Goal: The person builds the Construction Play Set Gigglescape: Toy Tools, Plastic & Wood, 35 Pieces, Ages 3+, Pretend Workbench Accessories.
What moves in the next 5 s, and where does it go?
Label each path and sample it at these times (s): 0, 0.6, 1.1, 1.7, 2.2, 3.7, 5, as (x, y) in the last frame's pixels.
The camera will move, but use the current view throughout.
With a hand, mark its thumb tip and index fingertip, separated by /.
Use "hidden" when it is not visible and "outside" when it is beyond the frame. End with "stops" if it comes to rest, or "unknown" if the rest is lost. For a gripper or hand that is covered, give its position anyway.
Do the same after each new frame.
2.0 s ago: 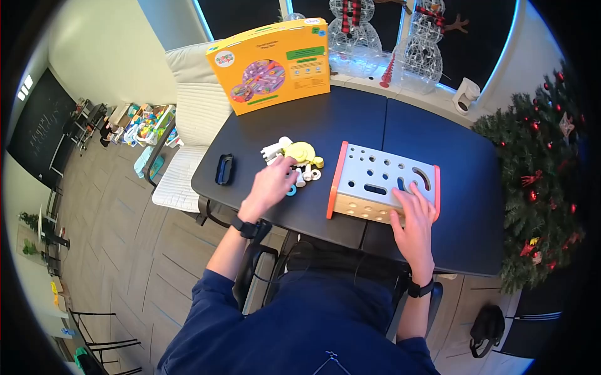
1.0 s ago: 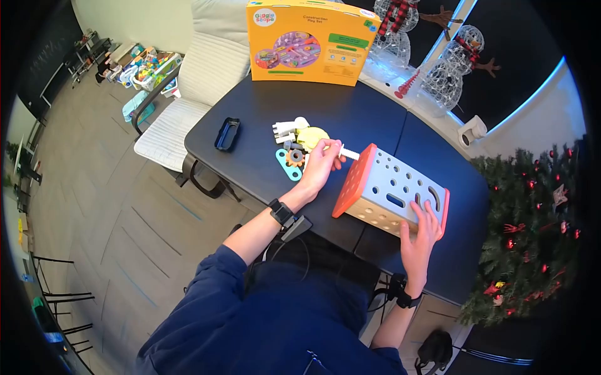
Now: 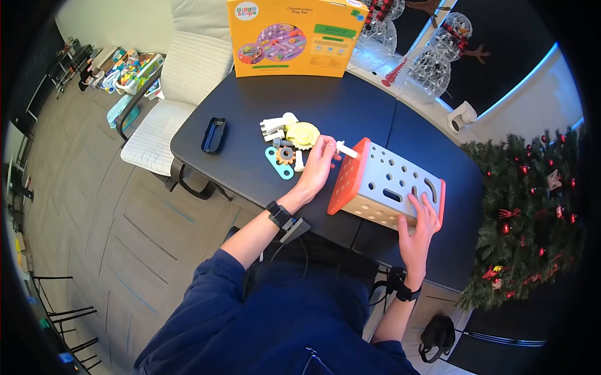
wooden toy toolbox with orange ends: (388, 186) (388, 190) (391, 190) (395, 193) (397, 192) (391, 174) (399, 184)
white toy bolt: (346, 149) (351, 153) (354, 154) (341, 165) (338, 172) (340, 175) hidden
white toy nut: (316, 161) (316, 161) (316, 161) (316, 161) (316, 161) (324, 160) (372, 177)
left hand: (333, 140)/(338, 146) (338, 146)/(346, 153) (346, 152)/(351, 142) (341, 150)/(348, 139) (342, 156)/(347, 164) (327, 162)/(320, 158) (373, 185)/(378, 171)
right hand: (402, 219)/(411, 197) (422, 235)/(454, 218) (401, 235)/(408, 227) (442, 220)/(432, 220) (442, 211)/(441, 203) (440, 169)/(436, 174) (405, 186)/(406, 177)

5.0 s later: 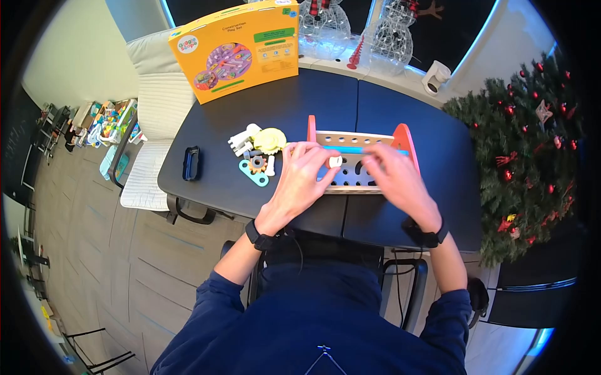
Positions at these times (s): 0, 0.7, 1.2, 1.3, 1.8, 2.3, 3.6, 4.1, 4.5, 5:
wooden toy toolbox with orange ends: (361, 161) (363, 161) (364, 166) (365, 168) (368, 175) stops
white toy nut: (335, 162) (335, 176) (334, 182) (334, 184) (330, 188) hidden hidden hidden hidden hidden
left hand: (335, 170)/(336, 155) (319, 150)/(301, 136) (324, 156)/(309, 143) (324, 162)/(310, 144) (327, 179)/(313, 149) (329, 182)/(314, 148) stops
right hand: (366, 162)/(368, 153) (337, 178)/(341, 172) (337, 186)/(339, 180) (337, 189)/(339, 183) (332, 192)/(336, 188) (328, 189)/(329, 186) (329, 182)/(332, 183) (326, 188)/(325, 189) (329, 181)/(330, 181) (327, 185)/(329, 180)

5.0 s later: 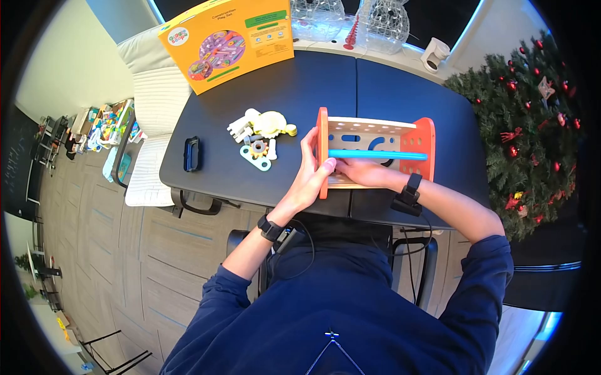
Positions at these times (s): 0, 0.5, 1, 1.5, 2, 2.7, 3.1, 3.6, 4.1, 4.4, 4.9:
right hand: (331, 165)/(332, 160) (330, 170)/(331, 170) (331, 166)/(333, 162) (330, 171)/(331, 164) (329, 168)/(329, 159) (327, 169)/(325, 160) (327, 166)/(326, 159) (328, 171)/(321, 157) (327, 166)/(323, 150) (328, 168)/(322, 154) (324, 166)/(318, 150)

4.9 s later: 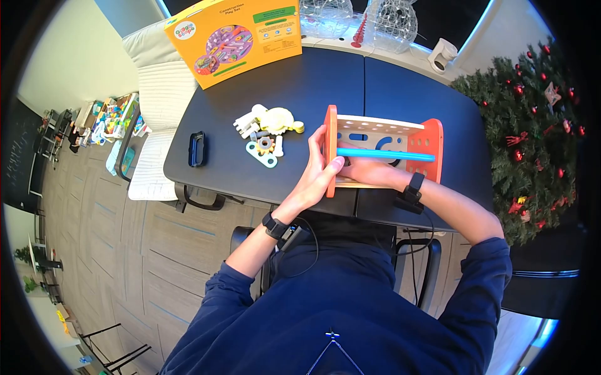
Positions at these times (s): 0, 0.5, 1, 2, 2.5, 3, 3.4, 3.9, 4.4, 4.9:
wooden toy toolbox with orange ends: (382, 151) (382, 151) (382, 152) (383, 153) (384, 155) (388, 161) (385, 133) (383, 138) (376, 139) (376, 139)
white toy bolt: hidden hidden hidden hidden hidden (333, 155) (329, 142) (324, 127) (319, 112) (319, 112)
right hand: (331, 165)/(326, 148) (333, 165)/(330, 153) (331, 168)/(326, 156) (333, 172)/(329, 164) (466, 129)/(456, 126) (459, 137)/(429, 139) (439, 154)/(438, 132) (422, 177)/(434, 144) (414, 200)/(419, 178) (361, 224)/(359, 206)

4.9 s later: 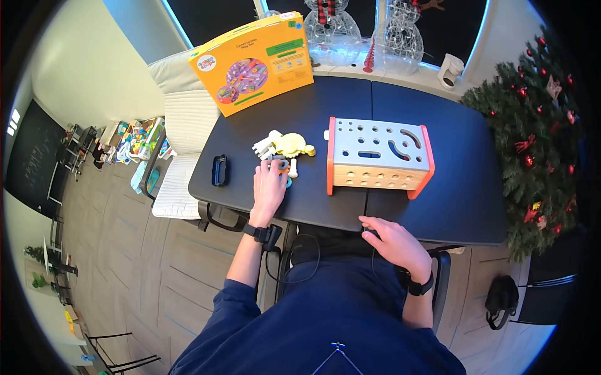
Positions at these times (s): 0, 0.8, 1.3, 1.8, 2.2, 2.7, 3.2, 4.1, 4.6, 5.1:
orange toy gear: (283, 169) (283, 169) (283, 169) (296, 162) (305, 167) (313, 181) (353, 190) (368, 194) stops
white toy bolt: (293, 169) (293, 169) (293, 169) (293, 169) (312, 179) (336, 191) (360, 203) (368, 198) (366, 190) (366, 187)
gray toy nut: (281, 164) hidden hidden hidden (267, 181) stops
teal three-hole strip: (286, 182) (286, 182) (286, 182) (266, 173) (278, 176) stops
left hand: (285, 174)/(279, 163) (268, 173)/(264, 169) (285, 178)/(281, 169) (296, 168)/(292, 157) (305, 177)/(307, 165) (317, 192)/(313, 185) (351, 199)/(353, 195) (360, 199)/(371, 184) (357, 199)/(365, 186) (357, 199)/(361, 169)
right hand: (365, 234)/(364, 218) (363, 242)/(361, 228) (364, 242)/(361, 228) (362, 243)/(360, 230) (364, 243)/(362, 230) (342, 229)/(341, 208) (355, 213)/(361, 198) (371, 203)/(380, 185) (367, 203)/(369, 188) (367, 198)/(365, 183)

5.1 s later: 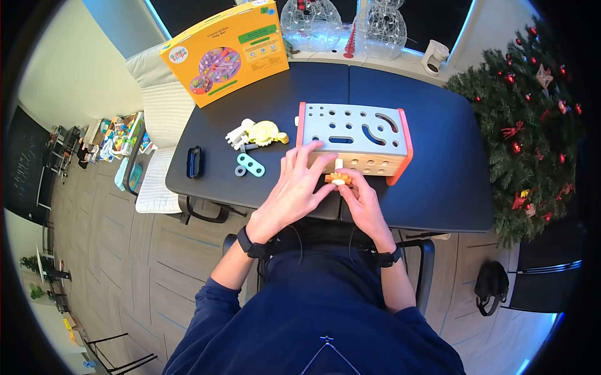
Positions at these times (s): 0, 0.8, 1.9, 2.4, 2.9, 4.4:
orange toy gear: (338, 178) (339, 171) (341, 164) stops
gray toy bolt: (248, 147) (248, 147) (248, 147) (248, 147) (249, 147) (369, 172)
left hand: (329, 187)/(331, 156) (340, 179)/(333, 140) (338, 172)/(333, 138) (341, 167)/(334, 141) (242, 150)/(240, 140) (353, 207)/(357, 185)
right hand: (340, 186)/(338, 170) (339, 181)/(334, 166) (355, 176)/(349, 158) (351, 178)/(352, 163) (324, 219)/(320, 215) (373, 185)/(376, 174)

